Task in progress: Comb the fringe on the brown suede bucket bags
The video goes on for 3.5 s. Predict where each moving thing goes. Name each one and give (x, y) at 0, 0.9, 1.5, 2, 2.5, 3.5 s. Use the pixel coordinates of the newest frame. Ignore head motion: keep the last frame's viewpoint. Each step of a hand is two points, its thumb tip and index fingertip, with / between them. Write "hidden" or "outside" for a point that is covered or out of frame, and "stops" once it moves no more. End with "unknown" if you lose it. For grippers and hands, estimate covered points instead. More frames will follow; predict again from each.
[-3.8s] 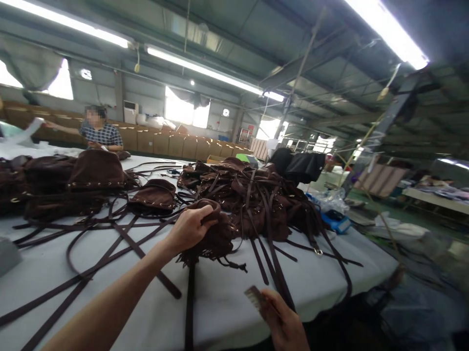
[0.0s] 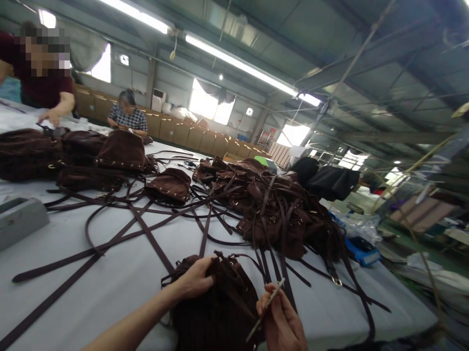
brown suede fringed bucket bag: (214, 306) (212, 296) (215, 300) (217, 292) (215, 301) (217, 298)
small pale comb: (265, 310) (266, 299) (245, 260) (239, 280) (237, 263) (242, 305)
left hand: (220, 274)/(225, 272) (233, 314)/(237, 318) (228, 255)/(226, 241) (255, 239)/(253, 244) (228, 265)/(226, 265) (222, 279)/(235, 273)
right hand: (274, 298)/(265, 292) (263, 303)/(256, 308) (252, 263)/(243, 258) (247, 284)/(237, 280) (246, 267)/(237, 262) (245, 302)/(237, 307)

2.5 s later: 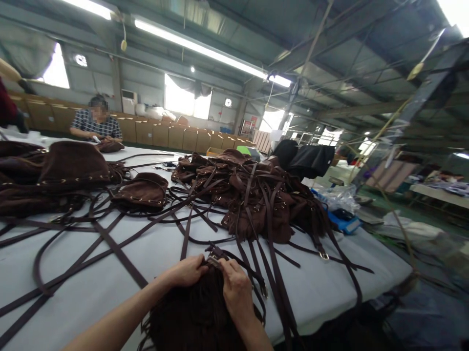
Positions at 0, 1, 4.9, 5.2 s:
brown suede fringed bucket bag: (196, 310) (187, 313) (192, 296) (187, 297)
small pale comb: (215, 263) (216, 314) hidden (201, 294)
left hand: (208, 266)/(208, 267) (194, 288)/(208, 277) (211, 325)/(217, 318) outside/(220, 328)
right hand: (225, 265)/(217, 262) (217, 311)/(212, 316) unknown

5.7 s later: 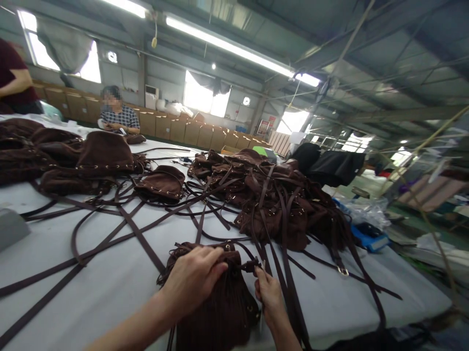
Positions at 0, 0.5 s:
left hand: (225, 265)/(223, 256) (232, 253)/(232, 253)

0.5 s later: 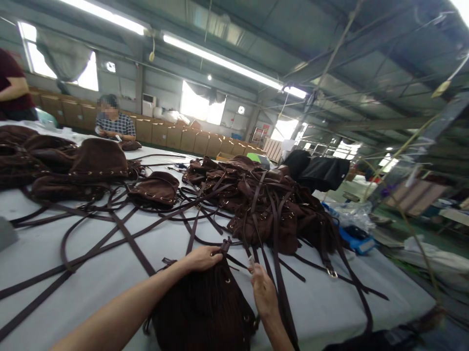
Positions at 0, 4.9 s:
brown suede fringed bucket bag: (205, 307) (180, 264)
left hand: (222, 255)/(223, 255) (187, 207)/(188, 209)

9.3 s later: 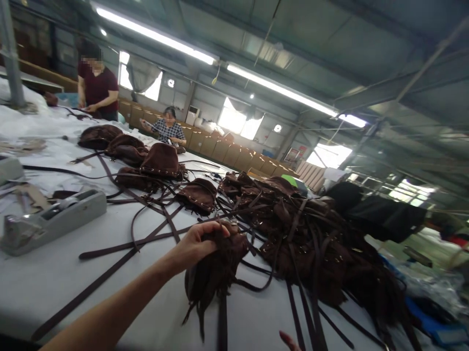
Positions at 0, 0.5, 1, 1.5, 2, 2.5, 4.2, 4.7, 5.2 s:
brown suede fringed bucket bag: (215, 268) (238, 302) (235, 295) (238, 285) (238, 291) (229, 266) (238, 261) (216, 241) (252, 250)
small pale comb: hidden hidden (298, 324) (257, 316) outside hidden (230, 311) (243, 295) (259, 276)
left hand: (222, 244)/(228, 234) (224, 260)/(230, 257) (226, 267)/(226, 266) (237, 266)/(237, 266) (232, 254)/(232, 254) (232, 234)/(231, 238) (237, 228)/(234, 229) (219, 210)/(215, 209) (255, 230)/(256, 226)

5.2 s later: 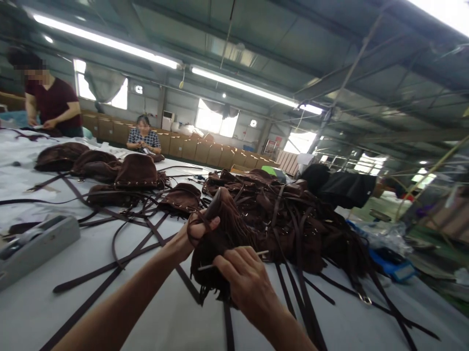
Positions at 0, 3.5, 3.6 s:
brown suede fringed bucket bag: (224, 239) (197, 285) (196, 288)
small pale comb: (233, 260) (234, 285) (232, 288)
left hand: (222, 221)/(226, 217) (166, 313)/(165, 321) (169, 299)/(167, 306)
right hand: (222, 266)/(213, 264) (227, 283)/(231, 284) (226, 287)/(225, 292)

